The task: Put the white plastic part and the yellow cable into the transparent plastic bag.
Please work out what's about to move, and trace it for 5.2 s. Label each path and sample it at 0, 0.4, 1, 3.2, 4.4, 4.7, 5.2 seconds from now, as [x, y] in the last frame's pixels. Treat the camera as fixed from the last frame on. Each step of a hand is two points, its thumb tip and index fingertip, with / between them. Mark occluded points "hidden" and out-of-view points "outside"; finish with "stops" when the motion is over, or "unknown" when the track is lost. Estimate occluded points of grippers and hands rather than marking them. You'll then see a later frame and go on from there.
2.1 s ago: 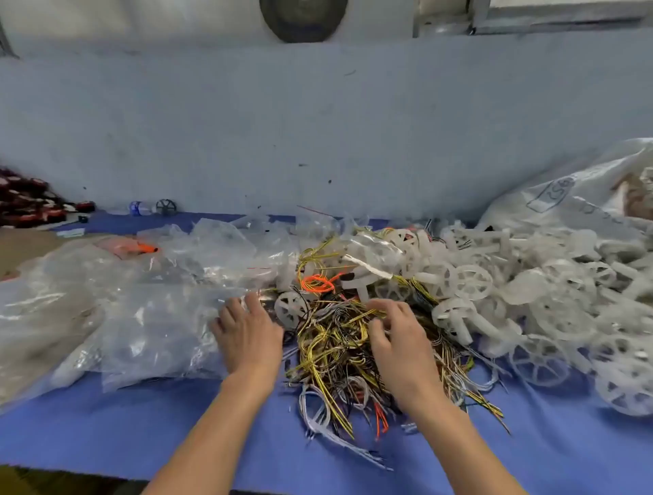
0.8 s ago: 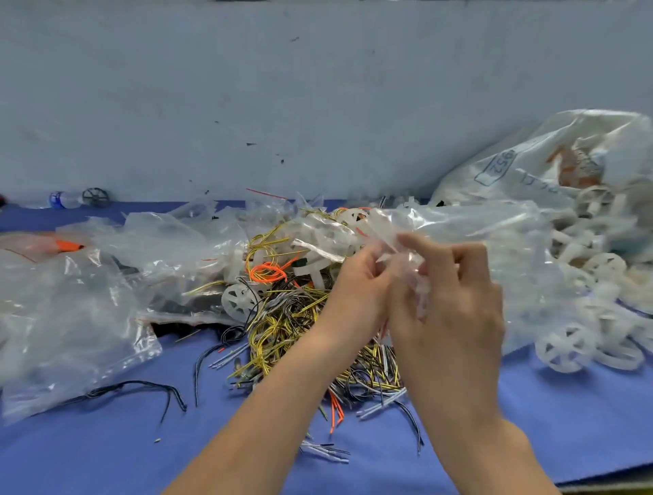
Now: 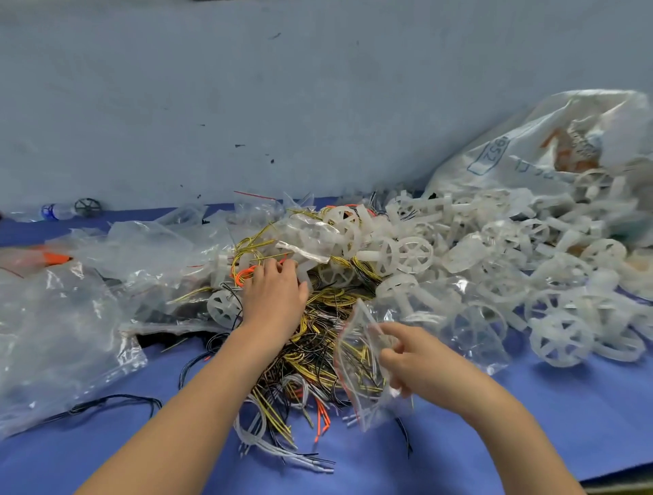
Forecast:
large clear zip bag with red seal: [423, 342] [418, 322] [412, 320] [427, 322] [437, 326] [440, 322] [446, 323]
white plastic spoked wheel: [305, 267] [300, 256] [286, 256] [450, 337] [466, 340] [471, 341] [472, 344]
white plastic spoked wheel: hidden hidden hidden [295, 268] [350, 270] [378, 317] hidden
left hand: [302, 277]/[290, 261] [293, 259]/[285, 255] [270, 266]/[284, 261] [386, 328]/[396, 332] [314, 253]/[326, 260] [344, 302]/[349, 305] [396, 326]/[395, 299]
right hand: [380, 349]/[361, 337] [379, 320]/[359, 308] [364, 308]/[354, 288] [380, 289]/[368, 297] [387, 286]/[372, 300] [401, 276]/[386, 287] [373, 291]/[367, 299]

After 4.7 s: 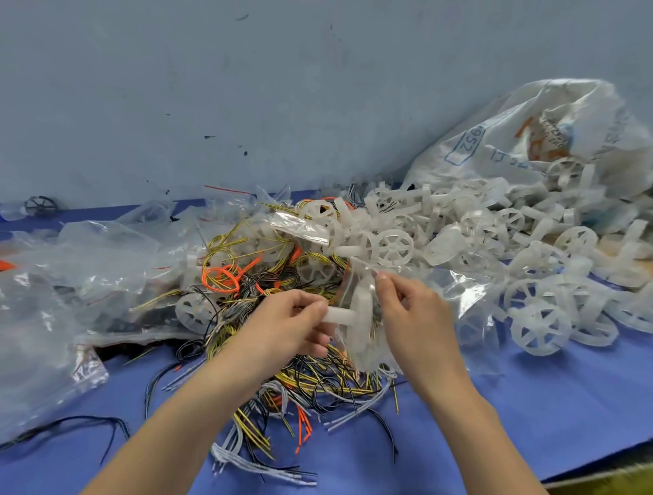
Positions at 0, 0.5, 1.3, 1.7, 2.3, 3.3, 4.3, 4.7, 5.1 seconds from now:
large clear zip bag with red seal: [423, 322] [430, 322] [434, 316] [422, 318] [415, 323] [431, 317] [443, 324] [440, 323] [426, 324]
white plastic spoked wheel: [454, 337] [455, 340] [467, 339] [457, 343] [453, 345] [470, 346] [475, 351] [473, 349] [465, 349]
white plastic spoked wheel: [359, 316] hidden hidden [421, 321] [413, 325] [435, 322] hidden hidden hidden
small shiny clear packet: [298, 227] [298, 227] [334, 193] [382, 192] [368, 196] hidden hidden hidden hidden
small zip packet of metal parts: hidden hidden hidden hidden [297, 215] [337, 213] [342, 288] hidden hidden
left hand: [323, 303]/[328, 305] [378, 325]/[376, 296] [345, 197]/[329, 190] [374, 198]/[373, 192] [276, 256]/[275, 253] [328, 208]/[323, 212] [330, 290]/[347, 285] [385, 273]/[409, 280] unknown
right hand: [382, 272]/[366, 285] [352, 290]/[346, 298] [369, 271]/[370, 303] [355, 267]/[346, 288] [348, 272]/[340, 297] [369, 268]/[366, 301] [393, 256]/[377, 265] [353, 266]/[345, 265] [347, 274]/[337, 280]

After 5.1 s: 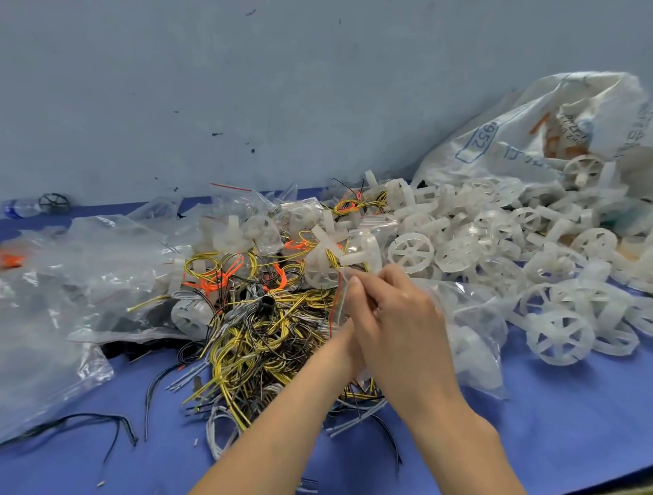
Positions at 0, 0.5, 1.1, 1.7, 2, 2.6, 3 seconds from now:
large clear zip bag with red seal: [434, 332] [424, 335] [412, 334] [406, 342] [406, 341] [411, 342] [402, 340]
white plastic spoked wheel: [474, 359] [468, 360] [464, 362] [445, 365] stops
small black plastic cap: [266, 304] [266, 304] [266, 304] [266, 304] [265, 307] [252, 308] hidden
right hand: [352, 278]/[342, 284] [361, 276]/[348, 277] [365, 275]/[358, 259] [314, 326]/[314, 301] [319, 323]/[315, 301] [334, 306]/[328, 286] [315, 317]/[314, 295]

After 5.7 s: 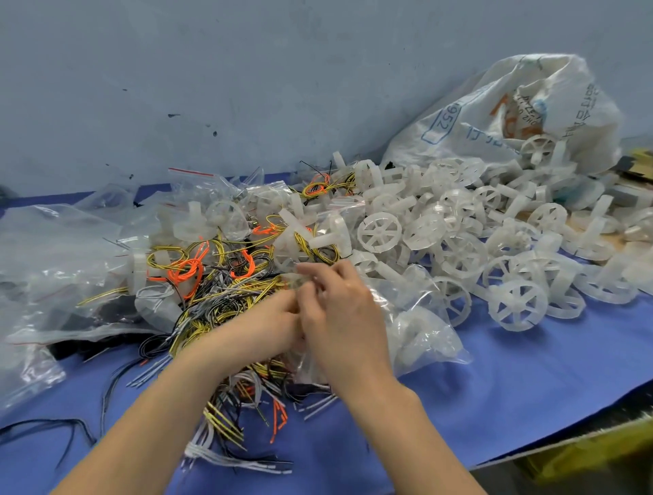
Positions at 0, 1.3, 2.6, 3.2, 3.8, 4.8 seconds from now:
large clear zip bag with red seal: [388, 327] [368, 328] [368, 331] [371, 327] [373, 323] [380, 327]
coiled yellow cable: hidden [219, 287] [255, 314] [291, 279] [301, 321] [398, 295]
left hand: [318, 319]/[333, 304] [198, 273]/[203, 258] [253, 293]/[271, 286] [267, 272]/[306, 278] [280, 320]/[276, 352] [339, 292]/[354, 292]
right hand: [304, 279]/[290, 264] [286, 293]/[272, 278] [278, 293]/[268, 288] [296, 268]/[280, 276] [318, 266]/[302, 254] [310, 284]/[295, 268]

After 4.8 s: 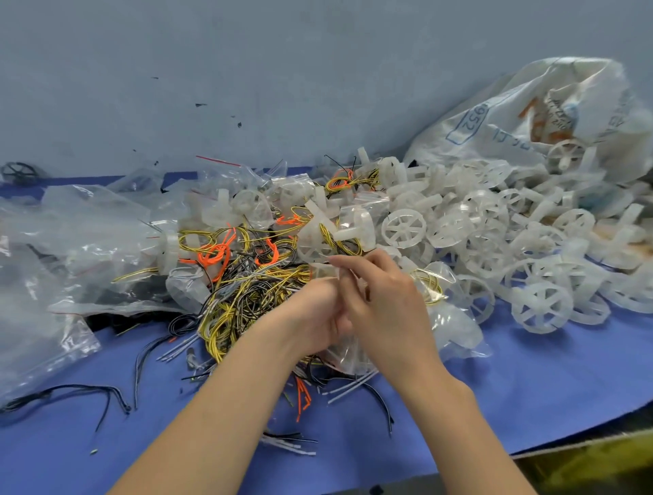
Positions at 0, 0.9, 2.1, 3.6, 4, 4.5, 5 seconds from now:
large clear zip bag with red seal: [408, 318] [395, 313] [397, 319] [401, 315] [399, 314] [406, 316] [400, 309]
thin black and grey cable: hidden hidden [232, 288] [308, 280] [327, 293] hidden hidden
left hand: [367, 283]/[382, 283] [291, 263]/[282, 269] [227, 297]/[227, 294] [279, 270]/[289, 272] [309, 271]/[312, 278] unknown
right hand: [341, 272]/[327, 257] [348, 268]/[336, 258] [345, 272]/[332, 262] [358, 269]/[339, 256] [355, 270]/[338, 253] [339, 278]/[319, 263] [352, 258]/[334, 249]

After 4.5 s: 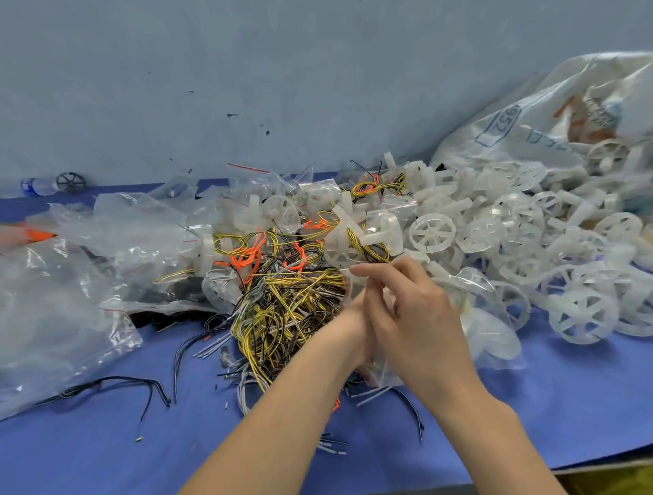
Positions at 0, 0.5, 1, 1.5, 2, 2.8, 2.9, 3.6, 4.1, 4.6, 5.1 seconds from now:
large clear zip bag with red seal: [439, 322] [431, 315] [435, 314] [435, 315] [433, 317] [436, 322] [436, 322] [425, 324] [423, 317] [390, 226] [327, 279]
white plastic spoked wheel: [492, 334] [493, 333] [494, 336] [497, 338] [496, 337] [496, 339] [496, 339] [496, 337] [491, 339] [404, 294] [355, 342]
small zip packet of metal parts: hidden hidden hidden hidden hidden hidden hidden hidden hidden [347, 288] [306, 322]
small black plastic cap: hidden hidden hidden hidden hidden hidden hidden hidden hidden [350, 286] [305, 333]
coiled yellow cable: hidden hidden [461, 296] [459, 296] [459, 295] hidden hidden [452, 295] [447, 301] hidden hidden
thin black and grey cable: hidden hidden hidden hidden hidden hidden hidden hidden hidden [344, 224] [290, 266]
coiled orange cable: [245, 258] [245, 258] [255, 258] [244, 246] [276, 216] [354, 292] [367, 295] [418, 323] [410, 312] [350, 252] [294, 293]
right hand: [371, 282]/[351, 267] [382, 263]/[364, 253] [384, 262]/[365, 252] [379, 264]/[361, 255] [379, 267]/[360, 258] [385, 266]/[368, 256] [387, 266]/[368, 255] [387, 294]/[378, 277] [363, 362]/[363, 352] [496, 132]/[499, 127] [389, 194]/[381, 208]

